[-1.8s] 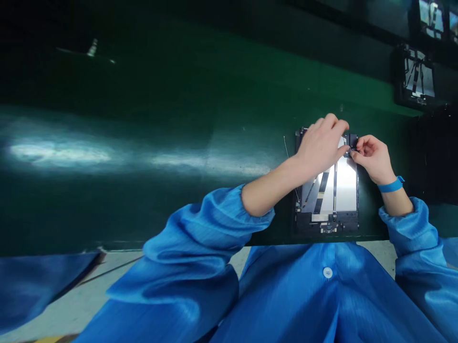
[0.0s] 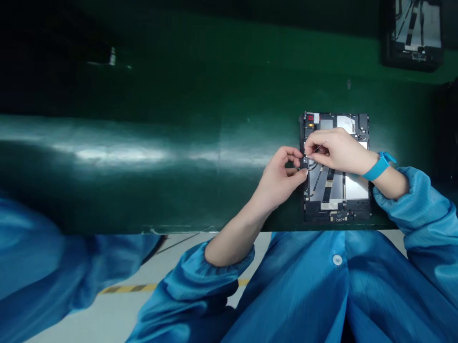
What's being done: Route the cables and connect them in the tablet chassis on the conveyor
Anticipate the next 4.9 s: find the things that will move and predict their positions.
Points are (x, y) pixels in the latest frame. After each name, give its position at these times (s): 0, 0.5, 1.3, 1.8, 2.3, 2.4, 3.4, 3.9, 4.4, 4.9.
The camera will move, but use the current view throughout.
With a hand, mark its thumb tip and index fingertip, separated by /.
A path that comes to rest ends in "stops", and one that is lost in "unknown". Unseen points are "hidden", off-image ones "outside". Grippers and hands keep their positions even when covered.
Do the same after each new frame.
open tablet chassis: (336, 169) (335, 168) (335, 168) (335, 171) (338, 172) (339, 172) (237, 106) (95, 14) stops
open tablet chassis: (416, 29) (416, 29) (416, 29) (416, 29) (416, 29) (416, 29) (416, 29) outside outside (342, 165)
left hand: (309, 174)/(300, 159) (308, 172)/(299, 160) (305, 162)/(297, 146) (309, 145)/(294, 130) (312, 136)/(301, 130) (312, 135)/(302, 130) unknown
right hand: (312, 153)/(309, 158) (311, 152)/(306, 158) (310, 142)/(305, 147) (318, 133)/(309, 130) (324, 127)/(317, 126) (332, 125)/(325, 123) (343, 89)/(354, 80) (356, 47)/(354, 51) (326, 27)/(326, 41) (377, 190)/(377, 173)

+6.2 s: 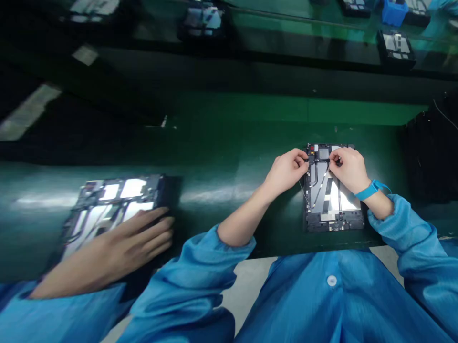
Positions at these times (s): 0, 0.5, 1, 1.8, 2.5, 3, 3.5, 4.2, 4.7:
left hand: (305, 166)/(306, 161) (308, 168)/(305, 162) (306, 160)/(307, 164) (323, 176)/(322, 165) (321, 176)/(322, 175) (342, 161)/(341, 164) (346, 160)/(347, 159) (344, 156)/(342, 160) (345, 155)/(343, 159)
right hand: (335, 161)/(328, 161) (331, 169)/(324, 171) (332, 171)/(325, 170) (345, 165)/(338, 166) (353, 164)/(353, 159) (353, 164)/(357, 159) (353, 159)/(361, 154) (348, 161)/(353, 153) (349, 161)/(354, 154)

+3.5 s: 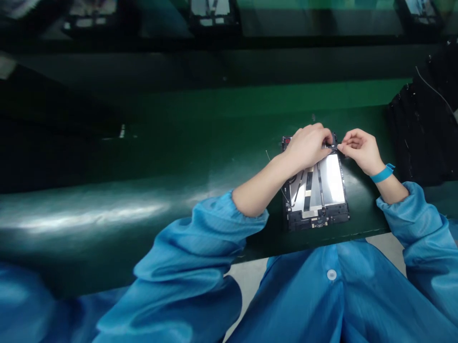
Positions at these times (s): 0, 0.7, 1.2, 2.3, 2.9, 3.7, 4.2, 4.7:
open tablet chassis: (315, 182) (318, 181) (319, 181) (321, 178) (325, 177) (321, 179) stops
left hand: (328, 150)/(331, 149) (327, 145)/(326, 150) (328, 145)/(327, 149) (278, 192)/(285, 193) (293, 197)/(287, 168) (290, 184)/(281, 167) (286, 177)/(282, 165) (289, 167)/(280, 152)
right hand: (335, 148)/(344, 142) (331, 151)/(336, 141) (331, 151)/(337, 142) (290, 199)/(286, 195) (292, 174)/(289, 178) (291, 167)/(286, 171) (291, 157)/(284, 161) (295, 148)/(289, 144)

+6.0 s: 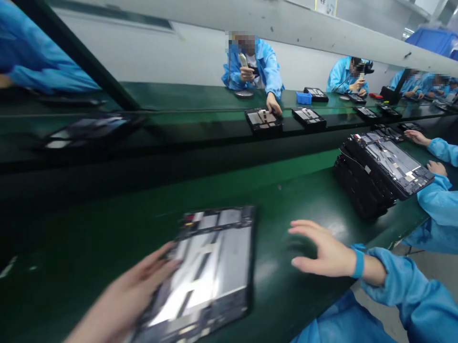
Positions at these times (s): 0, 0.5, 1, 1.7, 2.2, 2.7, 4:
open tablet chassis: (392, 162) (375, 172) (357, 182) (296, 249) stops

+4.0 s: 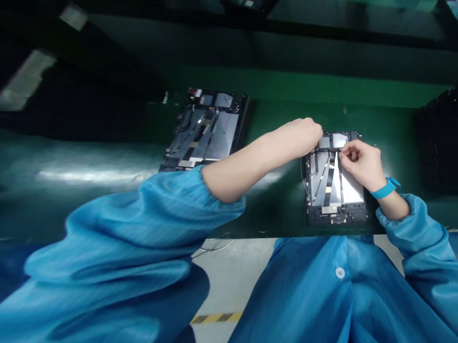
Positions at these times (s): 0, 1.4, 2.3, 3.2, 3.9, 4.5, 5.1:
left hand: (307, 146)/(307, 151) (346, 149)/(345, 152) (347, 145)/(346, 148) (295, 183)/(299, 185) (311, 193)/(308, 163) (310, 194)/(305, 163) (309, 181)/(302, 165)
right hand: (343, 155)/(340, 153) (360, 152)/(367, 147) (351, 150)/(357, 142) (318, 178)/(314, 171) (312, 172)/(309, 176) (310, 167)/(306, 171) (312, 164)/(306, 168)

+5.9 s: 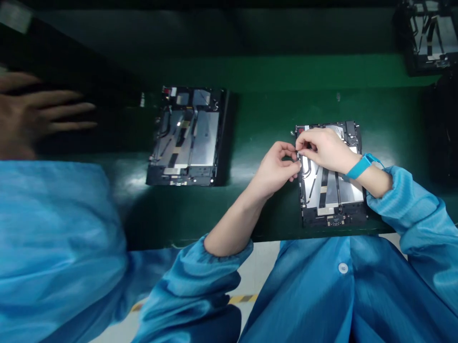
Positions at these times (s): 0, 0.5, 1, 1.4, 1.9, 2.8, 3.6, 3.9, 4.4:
open tablet chassis: (331, 174) (331, 175) (333, 175) (334, 175) (331, 178) (160, 133) stops
open tablet chassis: (432, 35) (432, 35) (432, 35) (432, 35) (432, 35) (378, 35) (336, 174) stops
left hand: (301, 167)/(294, 153) (299, 157)/(294, 140) (305, 149)/(293, 139) (306, 145)/(297, 137) (305, 168)/(305, 151) (269, 166)/(277, 154) (293, 164)/(288, 148) (297, 155)/(299, 145) (305, 152)/(303, 138)
right hand: (304, 149)/(296, 153) (306, 142)/(298, 142) (309, 142)/(301, 141) (315, 138)/(306, 136) (344, 173)/(353, 146) (401, 52)/(401, 55) (362, 205)/(368, 186) (345, 138)/(335, 133) (336, 127)/(328, 128)

